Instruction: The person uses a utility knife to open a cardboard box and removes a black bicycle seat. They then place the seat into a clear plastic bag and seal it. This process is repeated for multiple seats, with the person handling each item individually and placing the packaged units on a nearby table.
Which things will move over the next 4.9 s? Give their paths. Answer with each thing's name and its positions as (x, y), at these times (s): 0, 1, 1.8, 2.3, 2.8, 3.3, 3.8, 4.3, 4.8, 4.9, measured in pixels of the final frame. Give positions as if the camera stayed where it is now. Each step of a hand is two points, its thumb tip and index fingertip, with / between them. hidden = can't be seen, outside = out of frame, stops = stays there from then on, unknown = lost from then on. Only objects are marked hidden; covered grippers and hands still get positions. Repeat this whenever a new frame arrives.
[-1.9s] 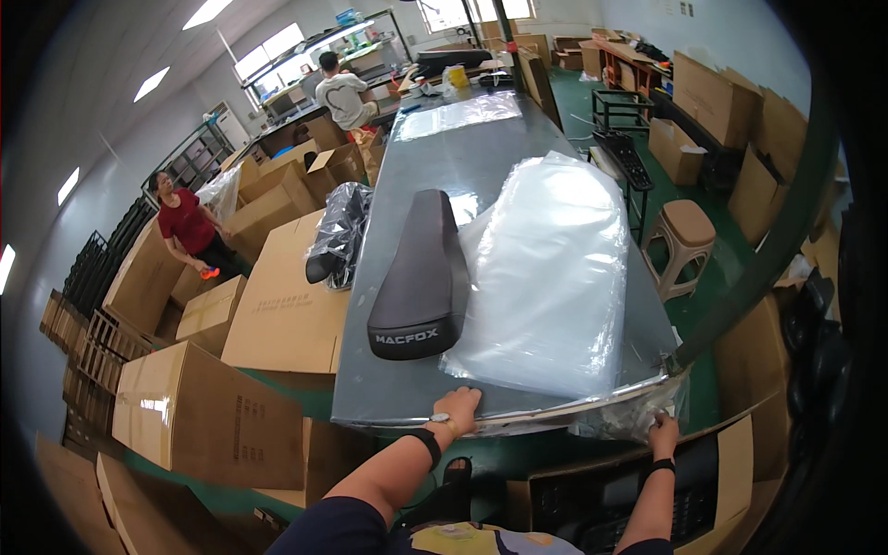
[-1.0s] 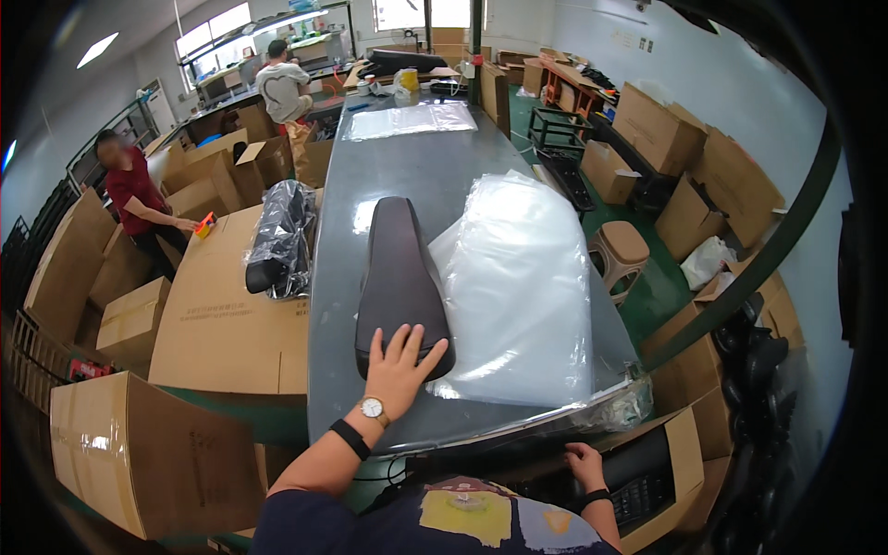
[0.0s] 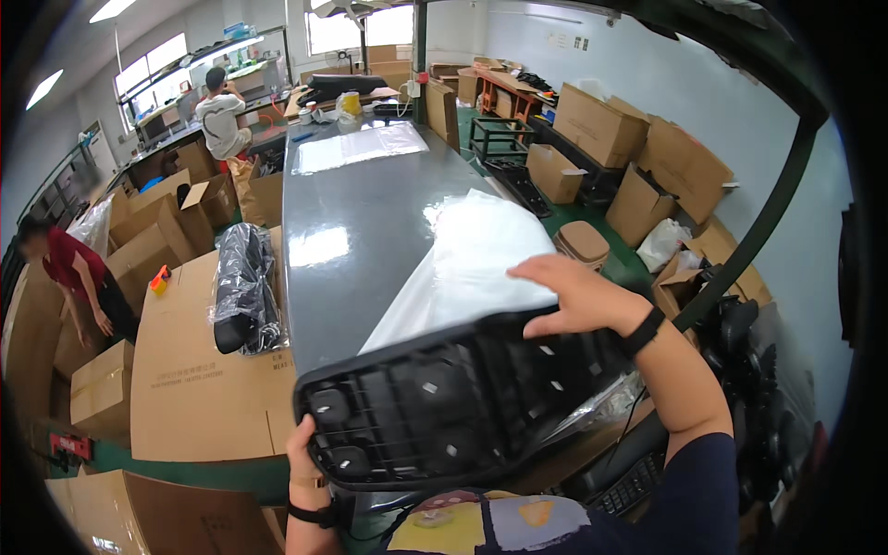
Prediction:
black bicycle seat: (461, 402) (590, 444) (588, 449) (564, 424) (474, 398) (463, 379) stops
clear plastic bag: hidden (505, 306) (501, 330) (466, 320) (210, 365) (339, 427) (435, 388) (375, 400) (352, 406) (350, 402)
left hand: (308, 414)/(329, 397) (492, 389)/(488, 380) (476, 338)/(472, 340) (375, 308)/(381, 314) (102, 444)/(96, 423) (300, 418)/(302, 406) (444, 381)/(445, 364) (351, 390)/(354, 381) (336, 408)/(337, 400) (337, 409)/(345, 404)
right hand: (539, 331)/(523, 281) (637, 456)/(628, 453) (632, 452)/(624, 446) (605, 411)/(592, 415) (485, 357)/(483, 372) (568, 293)/(555, 289) (464, 390)/(473, 375) (387, 383)/(398, 380) (349, 379)/(361, 379) (349, 385)/(364, 384)

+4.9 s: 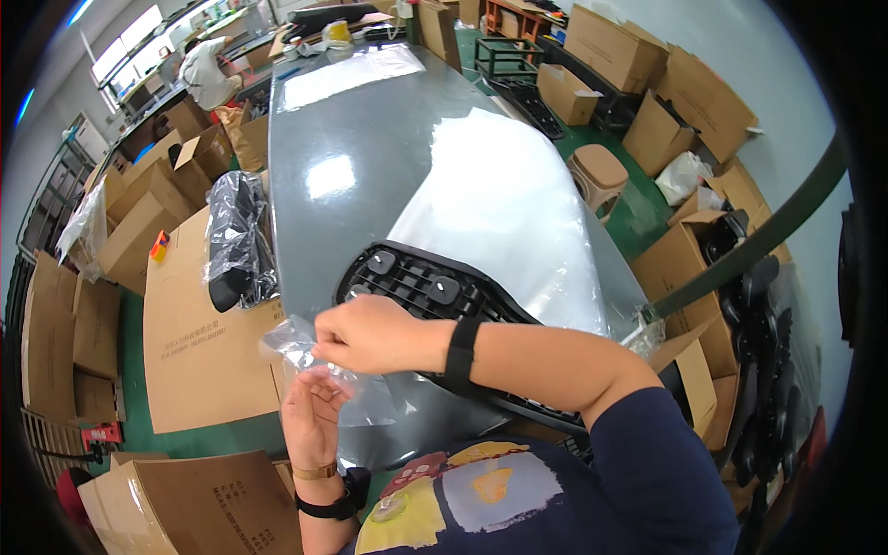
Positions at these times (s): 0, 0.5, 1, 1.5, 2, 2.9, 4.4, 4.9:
clear plastic bag: (326, 372) (293, 397) (299, 372) (274, 384) (290, 384) (282, 304) (339, 271) (343, 259)
left hand: (313, 381)/(322, 373) (382, 402)/(375, 399) (334, 381)/(336, 384) (331, 374)/(338, 373) (379, 382)/(378, 388) (337, 295)/(333, 308) (414, 317)/(413, 311) (433, 257)/(428, 255)
right hand: (321, 354)/(339, 350) (364, 395)/(379, 390) (391, 327)/(409, 330) (378, 351)/(392, 347) (365, 311)/(351, 298) (397, 235)/(409, 236) (601, 404)/(594, 405) (584, 416)/(579, 386)

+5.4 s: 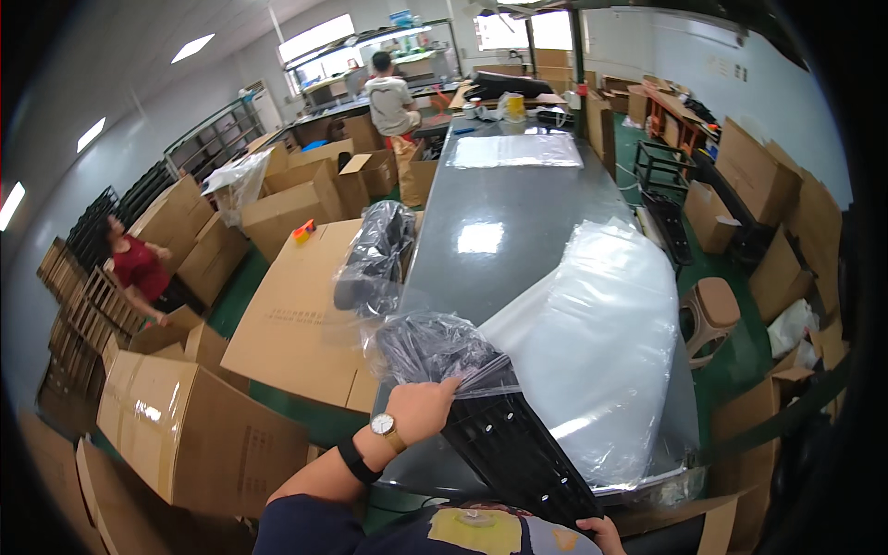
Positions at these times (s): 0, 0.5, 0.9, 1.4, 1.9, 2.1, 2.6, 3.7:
black bicycle seat: (488, 419) (442, 402) (346, 392) (296, 353) (308, 313) stops
clear plastic bag: (430, 350) (426, 374) (335, 381) (297, 348) (309, 311) stops
black bicycle seat: hidden hidden hidden hidden hidden outside (645, 553) outside
left hand: (453, 397)/(459, 384) (495, 426)/(499, 417) (390, 396)/(397, 387) (293, 366)/(293, 363) (366, 405)/(370, 398) (440, 478)/(447, 472) (478, 498)/(482, 483) (522, 528)/(515, 524)
right hand: (580, 522)/(571, 513) (530, 487)/(543, 455) (411, 456)/(424, 448) (302, 399)/(305, 395) (342, 460)/(341, 446) (434, 519)/(440, 502) outside outside

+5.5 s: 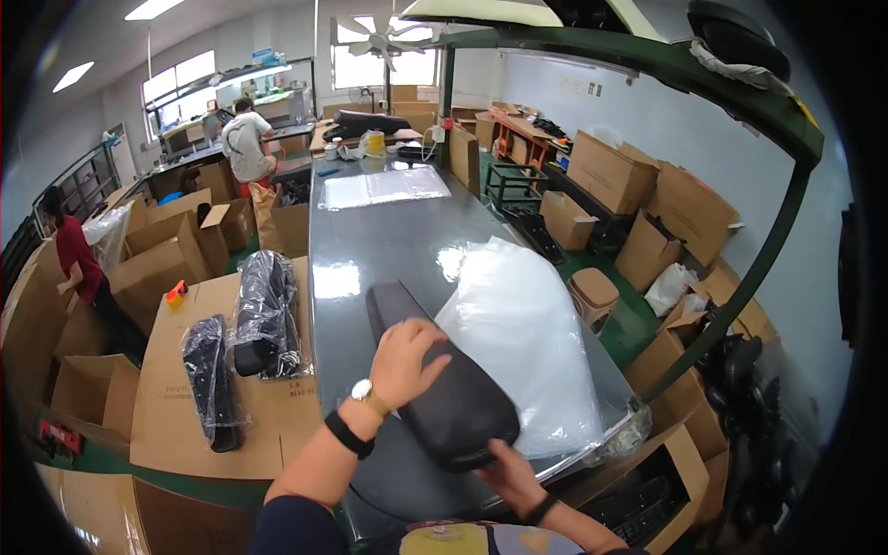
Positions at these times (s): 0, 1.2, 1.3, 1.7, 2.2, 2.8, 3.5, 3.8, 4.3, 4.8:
black bicycle seat: (438, 382) (388, 329) stops
left hand: (444, 359)/(443, 338) (383, 445)/(390, 441) (382, 443)/(389, 439) (379, 448)/(387, 444) (384, 457)/(388, 453) (373, 432)/(378, 435) (387, 368)/(397, 379) (406, 382)/(403, 387) (409, 438)/(403, 435) (389, 395)/(387, 358)
right hand: (497, 441)/(484, 436) (464, 497)/(458, 493) (472, 500)/(465, 495) (496, 507)/(495, 491) (493, 508)/(492, 490) (492, 499)/(496, 492) (496, 497)/(499, 492) stops

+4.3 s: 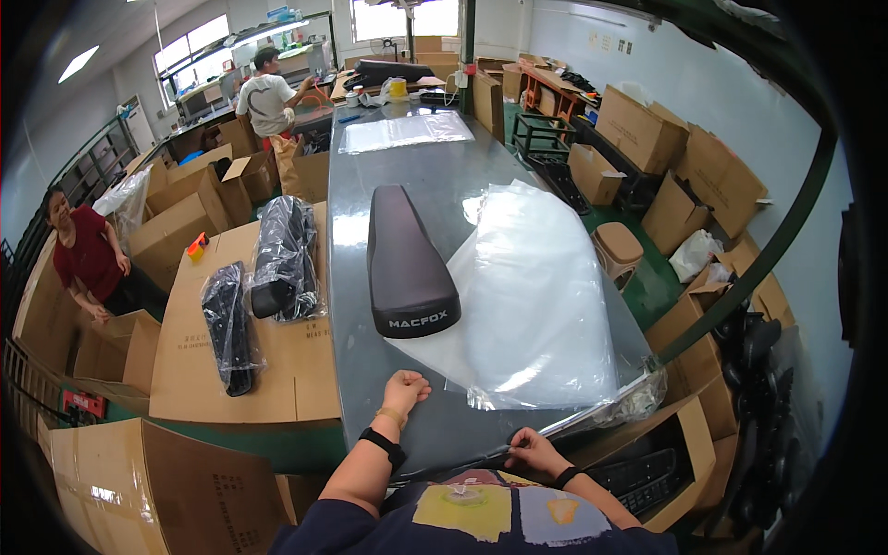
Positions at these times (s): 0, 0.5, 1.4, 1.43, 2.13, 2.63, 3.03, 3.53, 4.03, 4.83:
black bicycle seat: (409, 262) (412, 262) (342, 273) (349, 277) (585, 437) (639, 435) (618, 429) (558, 394) (513, 378) (506, 363)
clear plastic bag: hidden hidden hidden hidden (534, 290) (547, 301) (547, 293) (454, 268) (339, 314) (392, 341)
left hand: (425, 379)/(419, 375) (407, 331)/(406, 292) (285, 354)/(298, 332) (285, 355)/(297, 332) (497, 336)/(494, 338) (529, 348)/(520, 343) (540, 380)/(533, 378) (323, 266)/(326, 275) (266, 368)/(273, 362) (436, 373)/(437, 364)
right hand: (510, 450)/(515, 444) (511, 451)/(516, 445) (576, 371)/(589, 346) (581, 353)/(597, 321) (628, 445)/(610, 446) (666, 460)/(642, 460) (659, 447)/(634, 453) (599, 390)/(586, 397) (536, 349)/(538, 356) (446, 368)/(460, 366)

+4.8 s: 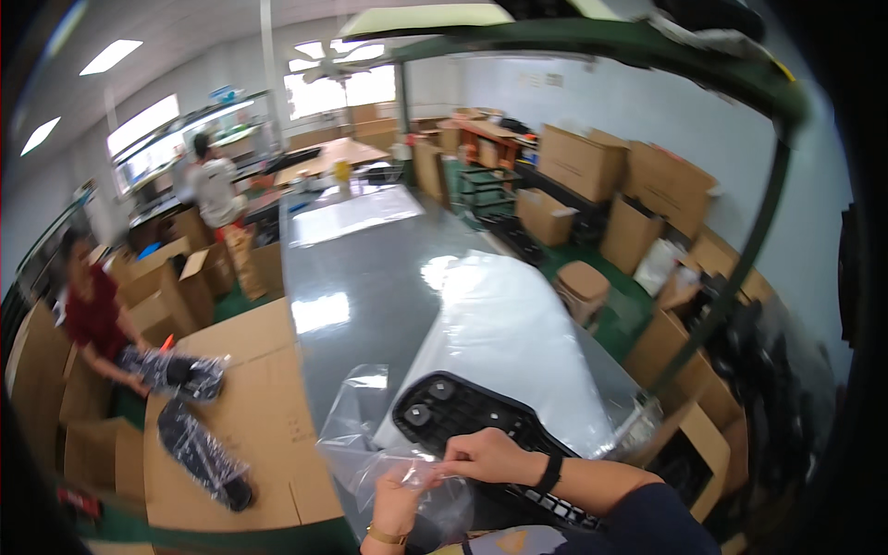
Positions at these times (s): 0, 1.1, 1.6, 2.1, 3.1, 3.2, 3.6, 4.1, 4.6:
clear plastic bag: (384, 458) (395, 437) (378, 463) (367, 456) (360, 459) (360, 460) (392, 453) (414, 442) (511, 462)
left hand: (433, 474)/(432, 464) (407, 467)/(412, 458) (419, 481)/(418, 473) (445, 481)/(438, 479) (422, 472)/(425, 474) (417, 472)/(419, 473) (351, 460)/(346, 457) (438, 480)/(431, 478) (492, 483)/(504, 498)
right hand: (443, 470)/(456, 464) (436, 472)/(445, 465) (432, 476)/(437, 480) (436, 461)/(438, 466) (444, 462)/(445, 466) (445, 460)/(447, 464) (523, 442)/(524, 434) (503, 403)/(498, 398) (662, 473)/(675, 470)

